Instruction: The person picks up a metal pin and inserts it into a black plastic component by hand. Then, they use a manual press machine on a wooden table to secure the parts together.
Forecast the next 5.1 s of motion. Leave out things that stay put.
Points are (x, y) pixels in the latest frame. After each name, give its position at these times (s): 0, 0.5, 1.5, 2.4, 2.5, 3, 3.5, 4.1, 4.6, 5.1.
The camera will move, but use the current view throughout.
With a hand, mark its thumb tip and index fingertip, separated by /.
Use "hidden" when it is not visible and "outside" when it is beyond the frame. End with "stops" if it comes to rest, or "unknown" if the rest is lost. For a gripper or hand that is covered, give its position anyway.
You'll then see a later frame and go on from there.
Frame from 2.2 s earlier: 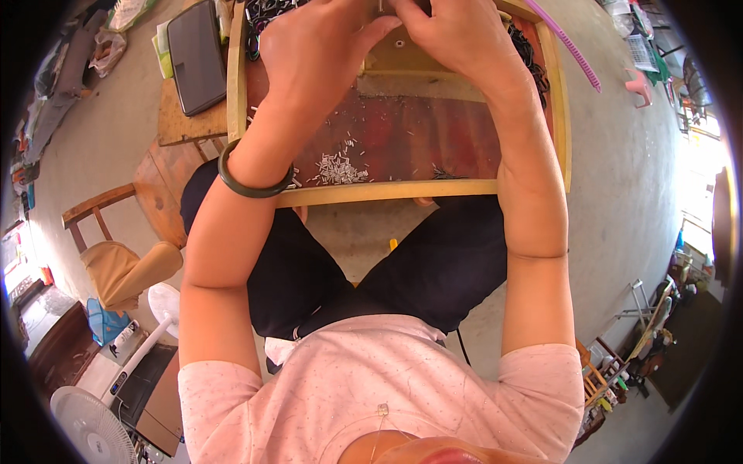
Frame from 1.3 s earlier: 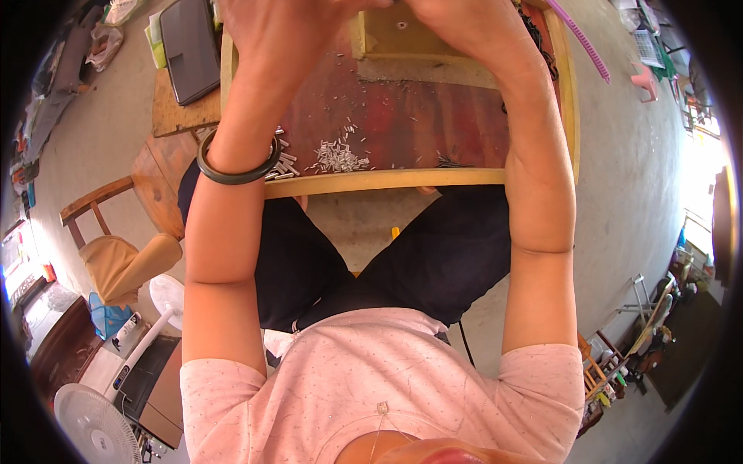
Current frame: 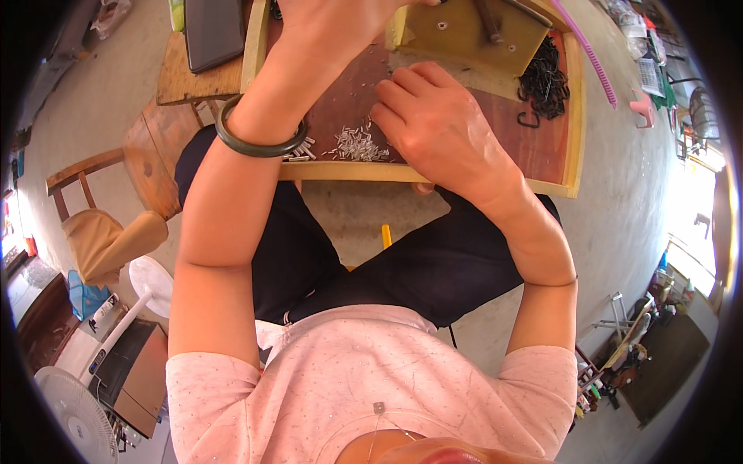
right hand: (395, 126)/(396, 122) (390, 129)/(387, 121) (425, 50)/(425, 36) outside outside outside outside outside outside outside

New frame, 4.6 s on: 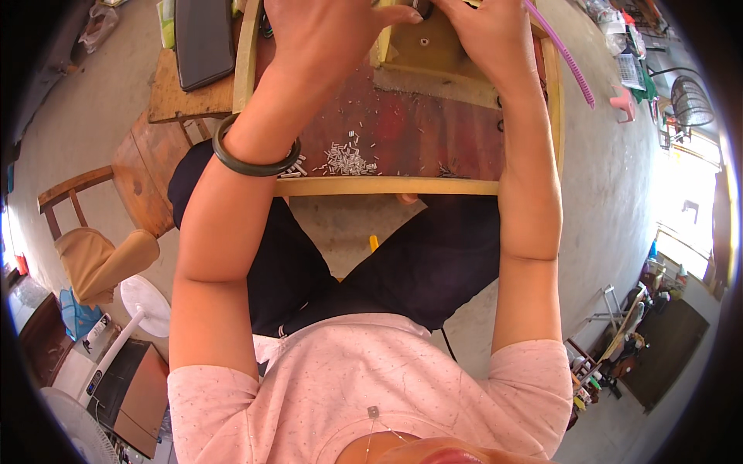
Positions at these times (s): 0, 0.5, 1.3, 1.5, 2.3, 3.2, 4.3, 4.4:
left hand: (403, 8)/outside (398, 10)/outside (389, 7)/outside (387, 6)/outside (393, 9)/outside (408, 17)/(396, 1) (71, 65)/(87, 46) (70, 72)/(85, 53)
right hand: outside outside (441, 11)/outside (436, 12)/outside outside (451, 10)/(443, 4) (268, 422)/(248, 422) (257, 400)/(235, 395)

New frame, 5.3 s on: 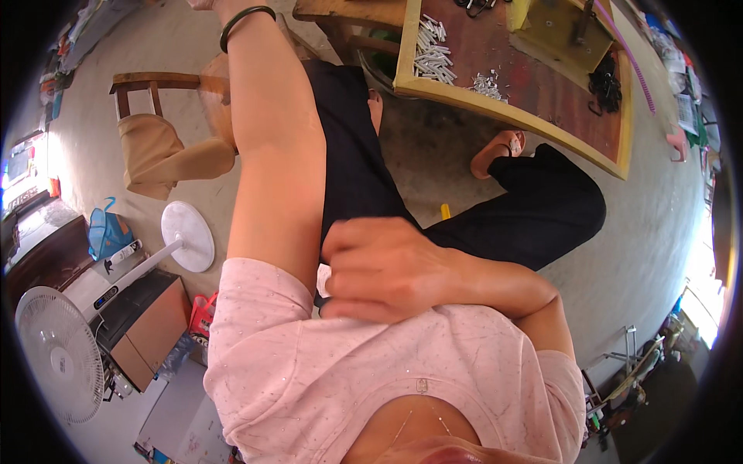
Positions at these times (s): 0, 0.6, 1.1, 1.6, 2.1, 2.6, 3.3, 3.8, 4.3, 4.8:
silver metal gate tube: hidden hidden hidden hidden hidden (512, 53) (547, 39) (553, 33) (554, 42) (568, 49)
right hand: (334, 304)/(336, 277) (329, 291)/(327, 255) (352, 275)/(351, 243) (456, 132)/(467, 121) (460, 72)/(461, 70) (525, 65)/(530, 56) (578, 68)/(579, 56) (553, 69)/(558, 69) (556, 73)/(559, 68) (580, 51)/(572, 43)

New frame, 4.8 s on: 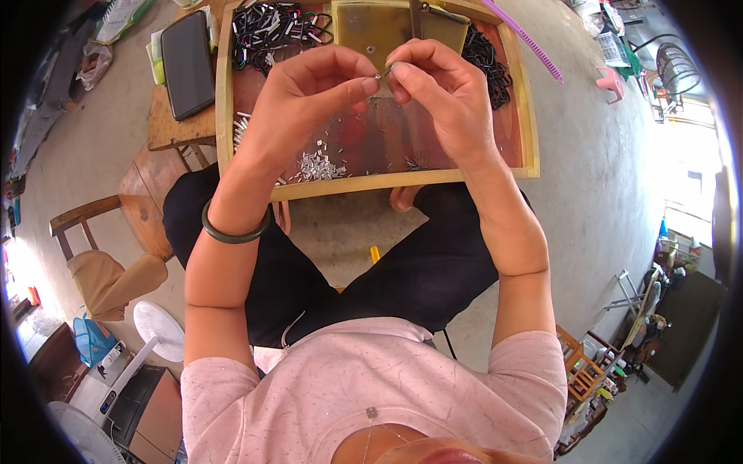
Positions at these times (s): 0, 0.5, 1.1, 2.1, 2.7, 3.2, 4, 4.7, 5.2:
silver metal gate tube: (377, 77) (369, 84) hidden (350, 109) (347, 82) (349, 79) (352, 73) (363, 13) (356, 17)
left hand: (372, 83)/(372, 75) (363, 87)/(363, 85) (344, 87)/(341, 79) (355, 119)/(351, 101) (350, 86)/(349, 72) (353, 87)/(357, 80) (344, 85)/(343, 72) (277, 183)/(304, 119) (343, 406)/(347, 377)
right hand: (394, 69)/(384, 63) (380, 91)/(380, 77) (394, 139)/(393, 133) (382, 117)/(387, 107) (381, 84)/(378, 82) (377, 84)/(372, 86) (380, 70)/(371, 55) outside outside/(365, 2)

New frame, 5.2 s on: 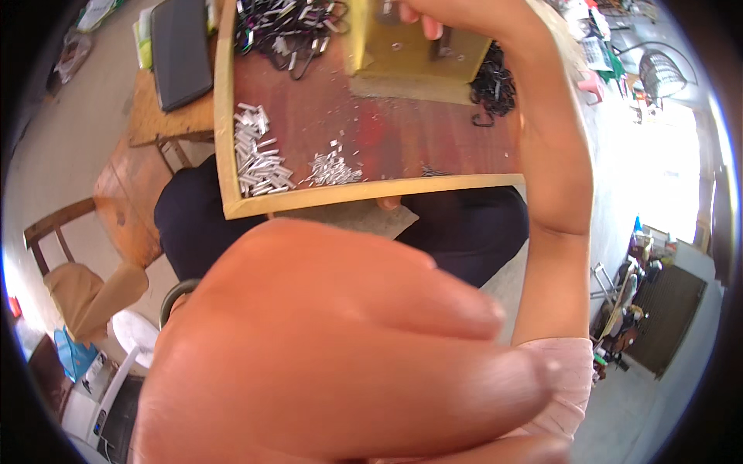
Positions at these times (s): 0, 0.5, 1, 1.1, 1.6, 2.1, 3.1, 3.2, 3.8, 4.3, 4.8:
black carabiner hook body: (482, 119) (482, 119) (482, 122) (484, 119) (456, 34) outside (408, 4) (408, 5) hidden hidden hidden
left hand: (418, 434)/(421, 407) outside/(375, 430) (405, 69)/(370, 105) (427, 55)/(396, 83) (417, 45)/(407, 48) outside (384, 15)/(348, 38) (383, 17)/(344, 43) (392, 4)/outside (359, 11)/outside (356, 11)/outside
right hand: outside outside (487, 128)/(489, 128) (487, 125)/(489, 126) (443, 31)/(434, 26) (414, 18)/outside (400, 20)/outside (407, 15)/outside (409, 2)/outside stops

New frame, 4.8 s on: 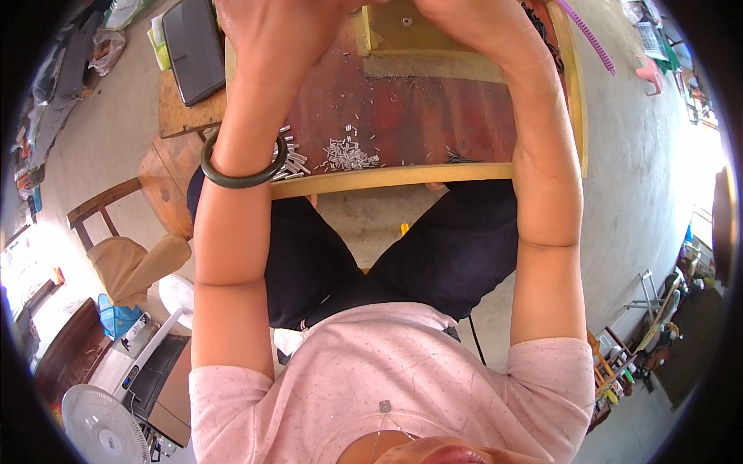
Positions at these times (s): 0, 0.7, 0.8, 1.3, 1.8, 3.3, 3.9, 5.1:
right hand: outside (418, 1)/outside (392, 84)/(389, 70) (375, 124)/(373, 118) outside outside outside outside

